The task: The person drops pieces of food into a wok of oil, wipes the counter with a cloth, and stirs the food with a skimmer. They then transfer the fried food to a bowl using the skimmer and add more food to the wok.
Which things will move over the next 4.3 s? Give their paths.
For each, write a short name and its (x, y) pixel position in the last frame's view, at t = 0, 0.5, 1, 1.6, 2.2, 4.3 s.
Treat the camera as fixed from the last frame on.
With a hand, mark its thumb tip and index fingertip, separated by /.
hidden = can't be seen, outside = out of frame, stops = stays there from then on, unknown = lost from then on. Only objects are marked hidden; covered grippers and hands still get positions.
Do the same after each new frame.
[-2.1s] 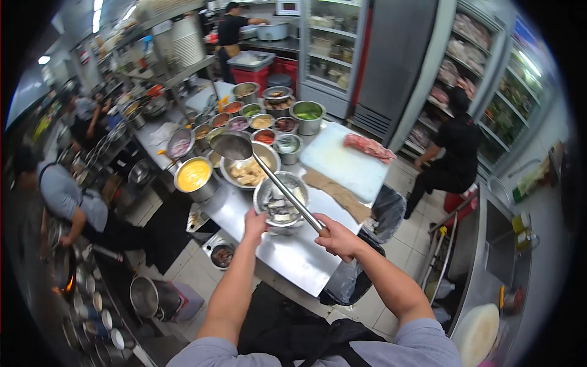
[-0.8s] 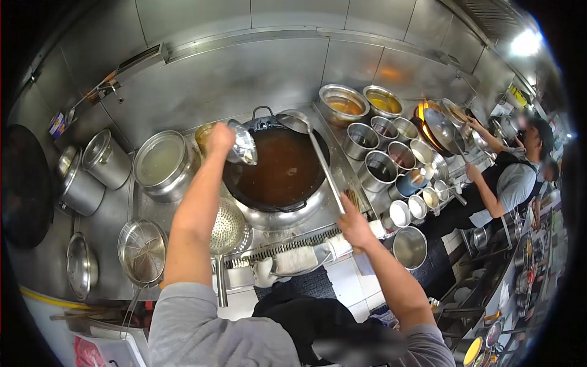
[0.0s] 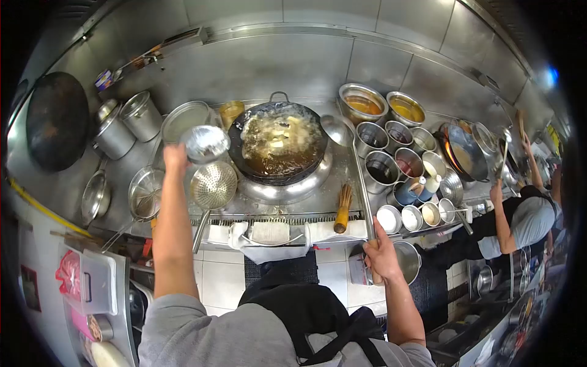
small steel bowl: (205, 144) (210, 165) (208, 139) (195, 181) (295, 180) hidden
long steel ladle: (359, 179) (351, 175) (330, 148) (348, 217) (348, 228) (348, 228)
left hand: (184, 141)/(186, 146) (190, 168)/(188, 169) (199, 129)/(196, 130) (176, 192)/(178, 191) (268, 170)/(271, 170) outside
right hand: (366, 245)/(375, 218) (363, 245)/(370, 222) (339, 216)/(347, 187) (351, 266)/(360, 244) (354, 300)/(358, 294) (141, 361)/(146, 363)

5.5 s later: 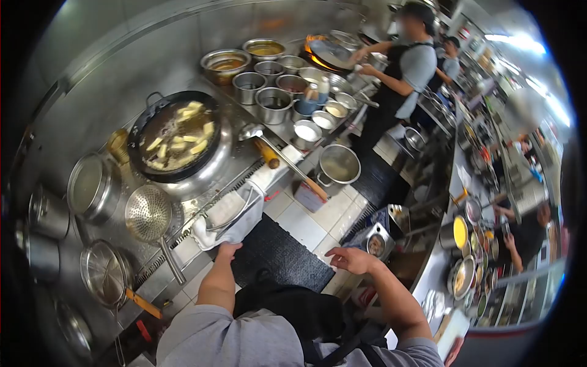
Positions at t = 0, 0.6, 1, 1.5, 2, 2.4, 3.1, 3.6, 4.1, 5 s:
white cloth: (234, 225) (260, 230) (250, 248) (240, 228) stops
wire strainer with wooden handle: (106, 274) (106, 274) (106, 274) (104, 278) (146, 224) (142, 216) (142, 216) (146, 212) (142, 230) (143, 223)
fine mesh metal skimmer: (108, 283) (108, 283) (108, 283) (108, 283) (108, 283) (107, 282) (92, 127) (192, 73) (204, 119) (154, 119)
left hand: (242, 244)/(231, 239) (285, 227)/(286, 225) (235, 283)/(225, 283) (142, 292)/(141, 293) (172, 279)/(161, 276) (133, 329)/(126, 331) (182, 214)/(170, 207) (185, 274)/(182, 278) (186, 281)/(169, 278) (270, 319)/(261, 325)
right hand: (336, 261)/(329, 253) (304, 234)/(294, 234) (280, 237)/(269, 238) (252, 210)/(240, 211) (251, 210)/(239, 211) (256, 201)/(243, 201) (194, 200)/(182, 194) (244, 121)/(237, 116) (244, 146)/(236, 134) (222, 133)/(206, 122)

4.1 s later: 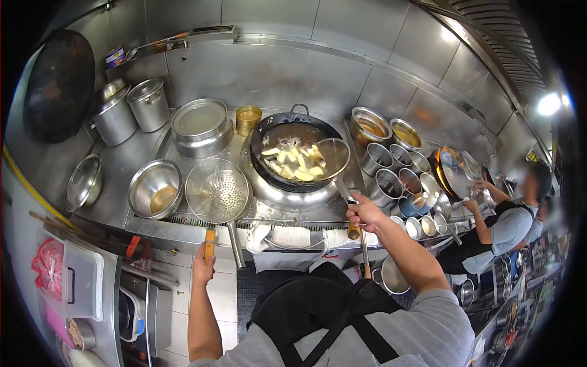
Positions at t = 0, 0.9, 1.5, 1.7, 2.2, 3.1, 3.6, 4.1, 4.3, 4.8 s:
eggplant pieces: (293, 161) (293, 161) (293, 161) (293, 161) (293, 161) (293, 161) (293, 161) (293, 161) (293, 161) (293, 146)
fine mesh metal skimmer: (331, 160) (294, 126) (337, 120) (340, 149) (325, 143) (260, 87) (322, 132) (313, 134) (300, 138) (292, 146)
left hand: (214, 256)/(204, 241) (240, 337)/(228, 334) (207, 363)/(202, 359) outside/(197, 365) (195, 347)/(193, 345) (218, 362)/(216, 359) (193, 354)/(193, 352) (223, 363)/(222, 361) (233, 363)/(232, 359) (209, 350)/(209, 347)
right hand: (349, 205)/(349, 192) (339, 182)/(333, 164) (354, 189)/(354, 166) (349, 212)/(354, 190) (344, 200)/(347, 185) (288, 146)/(285, 124) (346, 189)/(344, 170) (334, 183)/(335, 169) (332, 183)/(330, 172) (328, 197)/(325, 184)

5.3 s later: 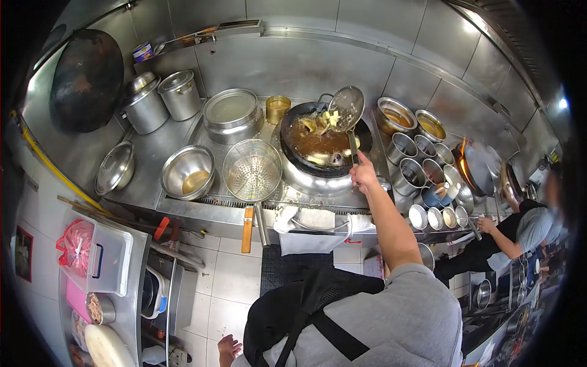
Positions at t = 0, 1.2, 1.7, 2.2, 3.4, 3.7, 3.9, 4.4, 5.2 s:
eggplant pieces: (321, 128) (321, 128) (321, 128) (321, 128) (332, 125) (331, 139) stops
fine mesh metal skimmer: (346, 110) (319, 76) (262, 72) (360, 111) (333, 117) (343, 107) (342, 107) (374, 111) (352, 122)
left hand: (232, 333)/(232, 331) (230, 327)/(230, 324) (218, 334)/(219, 332) (221, 341)/(221, 335) (238, 327)/(238, 324) (243, 335)/(246, 332) (239, 330)/(240, 326) (235, 322)/(236, 321) (237, 327)/(237, 325)
right hand: (356, 169)/(359, 150) (339, 132)/(339, 114) (283, 121)/(282, 105) (373, 173)/(375, 156) (346, 165)/(345, 155) (354, 161)/(355, 147) (359, 164)/(361, 150) (389, 173)/(388, 155) (369, 167)/(369, 156)

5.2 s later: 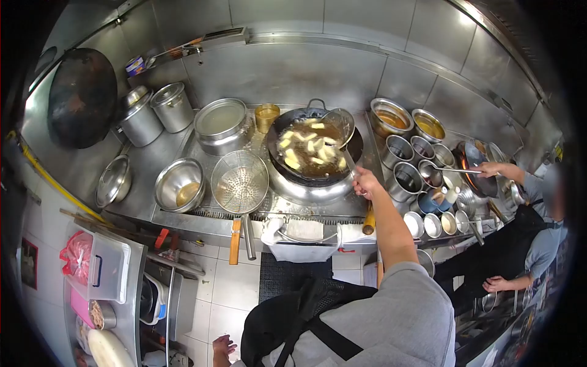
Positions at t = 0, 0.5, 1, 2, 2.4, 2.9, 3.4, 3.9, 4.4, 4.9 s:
eggplant pieces: (310, 147) (299, 140) (301, 146) stops
fine mesh metal skimmer: (337, 129) (303, 135) (329, 122) (312, 129) (290, 89) (242, 96) (333, 94) (346, 117) (337, 119) (339, 103)
left hand: (228, 335)/(228, 333) (225, 334)/(227, 333) (227, 339)/(229, 336) (209, 332)/(211, 331) (201, 315)/(203, 314) (210, 330)/(211, 328) (212, 341)/(215, 337) (208, 330)/(211, 329) (235, 333)/(237, 329) (228, 321)/(229, 319)
right hand: (355, 176)/(357, 164) (332, 180)/(328, 174) (338, 175)/(342, 163) (335, 196)/(340, 179) (315, 153)/(317, 135) (269, 130)/(268, 120) (348, 163)/(351, 147) (364, 180)/(366, 160) (355, 173)/(358, 160) (363, 170)/(363, 154)

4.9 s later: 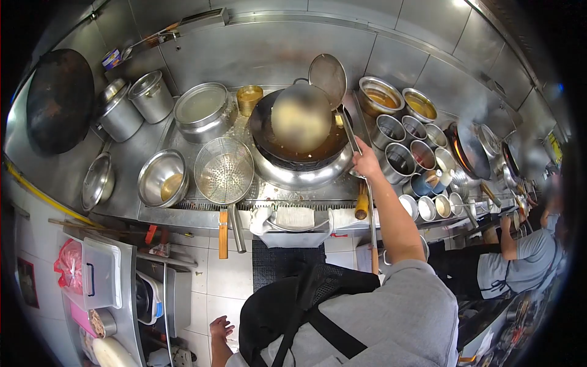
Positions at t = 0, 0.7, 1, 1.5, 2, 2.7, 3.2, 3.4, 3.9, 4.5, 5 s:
fine mesh metal skimmer: (327, 83) (338, 124) (326, 142) (326, 111) (315, 87) (286, 109) (282, 105) (280, 107) (280, 116) (318, 79) (343, 64)
left hand: (224, 316)/(225, 314) (218, 323)/(220, 321) (221, 325)/(222, 322) (223, 325)/(224, 322) (229, 328)/(230, 325) (231, 340)/(231, 337) (226, 341)/(227, 338) (227, 341)/(228, 338) (222, 333)/(224, 330) (228, 326)/(230, 324) (226, 332)/(227, 329)
right hand: (355, 154)/(355, 136) (356, 192)/(360, 173) (350, 205)/(353, 191) (343, 173)/(349, 160) (335, 149)/(338, 135) (296, 163)/(304, 147) (287, 164)/(294, 146) (288, 164)/(295, 147) (293, 173)/(296, 160) (333, 148)/(335, 134) (366, 139)/(368, 123)

